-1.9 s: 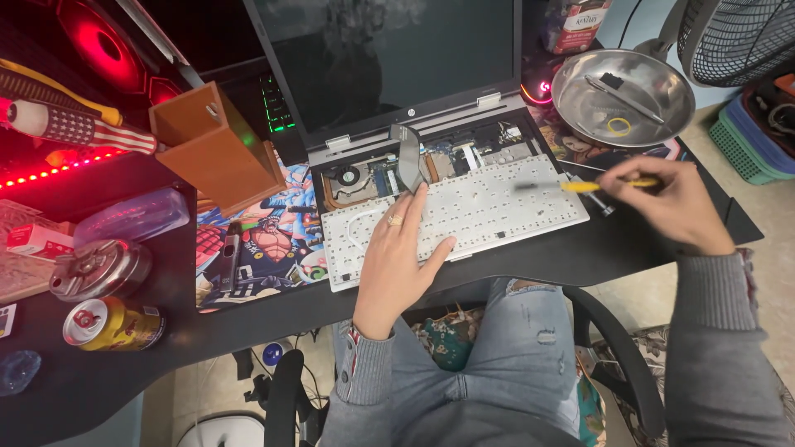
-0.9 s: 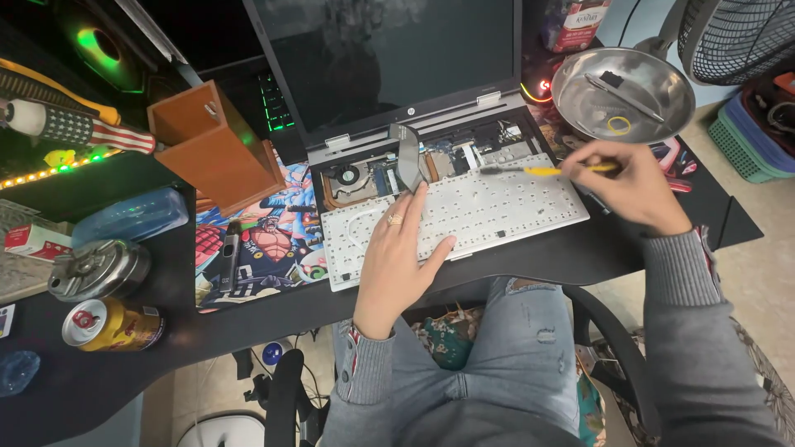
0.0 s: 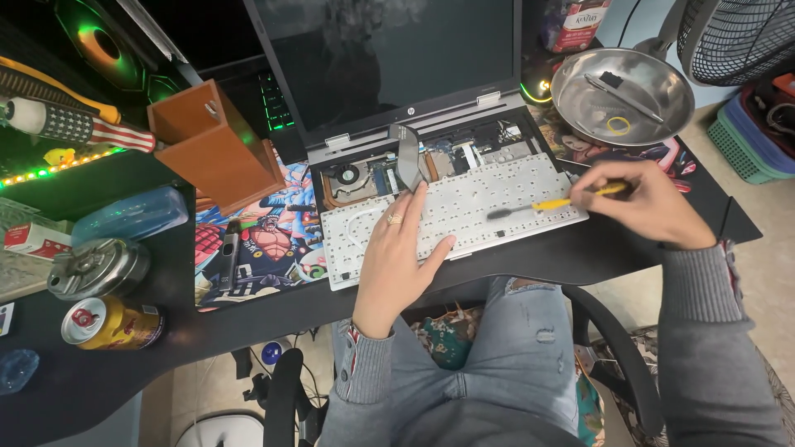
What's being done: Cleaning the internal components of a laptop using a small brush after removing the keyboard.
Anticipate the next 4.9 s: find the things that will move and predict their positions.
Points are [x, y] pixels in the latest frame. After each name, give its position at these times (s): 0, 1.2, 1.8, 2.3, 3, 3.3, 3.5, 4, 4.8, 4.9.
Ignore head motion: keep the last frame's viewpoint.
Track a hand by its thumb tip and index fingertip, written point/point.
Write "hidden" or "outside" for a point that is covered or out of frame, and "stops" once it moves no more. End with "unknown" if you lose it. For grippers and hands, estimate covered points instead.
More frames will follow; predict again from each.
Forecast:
small yellow-handled brush: [556, 202] [545, 184] [524, 179] [531, 190] [546, 208] [542, 220] [534, 212] [529, 216] [510, 183] [509, 193]
black keyboard ribbon cable: [409, 154] [408, 154] [408, 153] [408, 155] [407, 154] [408, 155] [407, 154] [411, 173] [404, 160] [399, 163]
left hand: [453, 236]/[424, 184] [452, 235]/[422, 183] [453, 236]/[423, 183] [453, 236]/[423, 184] [453, 236]/[423, 184] [453, 236]/[423, 184] [453, 236]/[423, 181] [458, 252]/[427, 200] [457, 242]/[423, 184] [457, 241]/[421, 185]
right hand: [575, 202]/[570, 203] [563, 184]/[557, 181] [543, 178]/[536, 179] [547, 189]/[542, 185] [563, 206]/[558, 205] [558, 216]/[553, 215] [551, 210]/[544, 208] [552, 219]/[544, 218] [529, 185]/[523, 184] [530, 188]/[524, 192]

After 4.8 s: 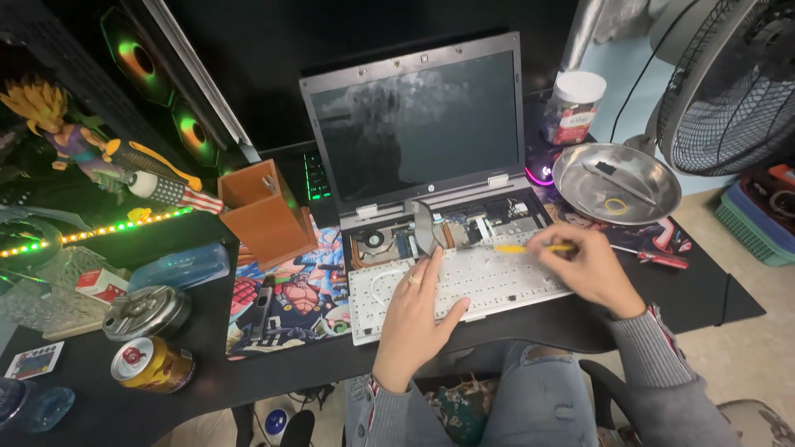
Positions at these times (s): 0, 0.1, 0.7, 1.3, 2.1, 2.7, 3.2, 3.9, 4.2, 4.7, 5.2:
small yellow-handled brush: [514, 250] [513, 258] [517, 266] [531, 278] [548, 280] [550, 257] [526, 261] [554, 262] [558, 274] [564, 285] [552, 289]
right hand: [530, 252]/[525, 251] [532, 254]/[526, 258] [532, 266]/[532, 272] [548, 275]/[542, 279] [566, 279]/[560, 282] [568, 259]/[563, 261] [540, 265]/[533, 253] [572, 263]/[568, 264] [578, 274]/[570, 274] [579, 284]/[571, 285] [566, 286]/[559, 286]

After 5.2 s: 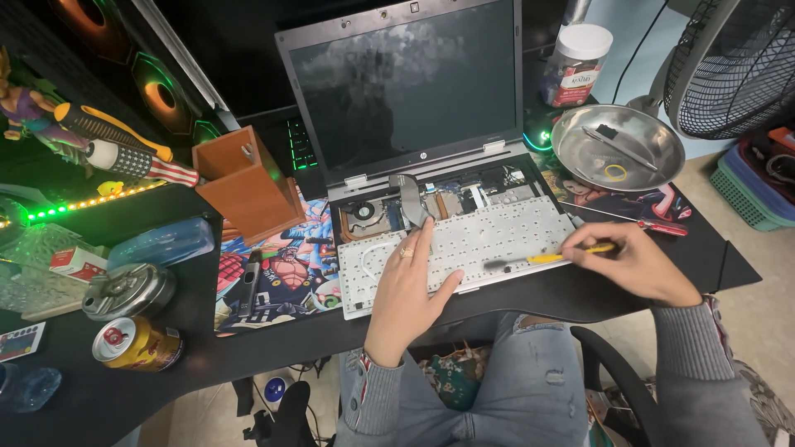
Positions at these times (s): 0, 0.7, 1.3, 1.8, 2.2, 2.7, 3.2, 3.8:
small yellow-handled brush: [549, 258] [538, 239] [550, 230] [534, 222] [524, 226] [538, 219] [546, 234] [541, 226]
right hand: [565, 255]/[557, 255] [559, 245]/[552, 249] [568, 231]/[563, 232] [554, 222]/[548, 226] [541, 225]/[535, 230] [556, 222]/[552, 224] [563, 231]/[560, 236] [560, 226]/[556, 228]

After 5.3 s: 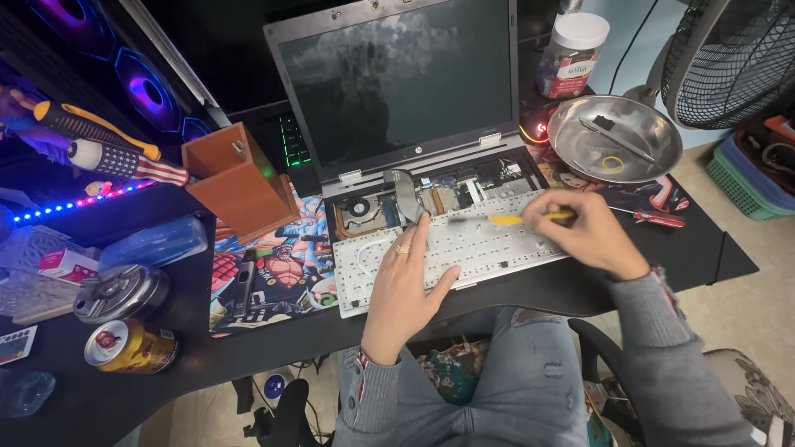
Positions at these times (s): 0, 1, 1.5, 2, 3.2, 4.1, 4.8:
small yellow-handled brush: [509, 220] [539, 210] [553, 235] [548, 253] [546, 239] [519, 227] [515, 224]
right hand: [521, 221]/[515, 213] [556, 209]/[555, 213] [575, 236]/[567, 238] [563, 249]/[556, 250] [565, 237]/[558, 239] [537, 226]/[531, 229] [534, 230]/[526, 219]

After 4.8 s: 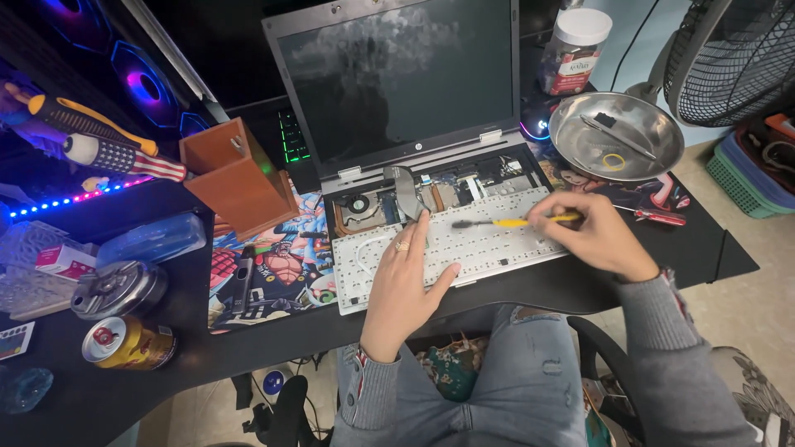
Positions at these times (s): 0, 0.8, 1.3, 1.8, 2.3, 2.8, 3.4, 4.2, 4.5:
small yellow-handled brush: [515, 222] [519, 239] [509, 231] [497, 215] [489, 231] [504, 217] [506, 242] [490, 245] [504, 242]
left hand: [459, 264]/[426, 211] [466, 271]/[427, 211] [467, 275]/[426, 212] [467, 276]/[426, 211] [467, 275]/[424, 207] [466, 277]/[423, 210] [470, 284]/[424, 209] stops
right hand: [534, 228]/[527, 217] [536, 238]/[530, 241] [530, 235]/[521, 228] [512, 216]/[503, 207] [502, 229]/[493, 222] [520, 218]/[513, 207] [522, 244]/[512, 237] [503, 244]/[495, 239] [521, 247]/[512, 240]

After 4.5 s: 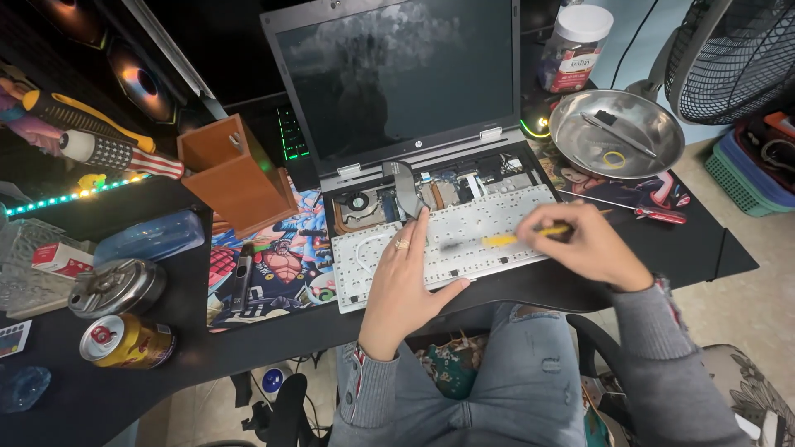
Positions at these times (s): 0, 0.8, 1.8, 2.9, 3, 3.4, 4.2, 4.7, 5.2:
small yellow-handled brush: [504, 240] [535, 236] [558, 231] [551, 212] [539, 220] [576, 191] [483, 241] [506, 263] [517, 269]
black keyboard ribbon cable: [405, 187] [405, 188] [406, 188] [407, 189] [408, 189] [460, 239] stops
left hand: [470, 281]/[425, 206] [470, 279]/[423, 209] [470, 280]/[423, 210] [470, 279]/[425, 210] [469, 279]/[425, 210] [466, 283]/[425, 221] [463, 289]/[440, 241] [461, 289]/[434, 245] [460, 287]/[442, 242]
right hand: [521, 244]/[513, 238] [555, 237]/[549, 239] [577, 231]/[570, 233] [568, 213]/[566, 217] [556, 225]/[551, 224] [583, 190]/[580, 191] [492, 246]/[485, 240] [511, 267]/[503, 262] [526, 273]/[518, 266]

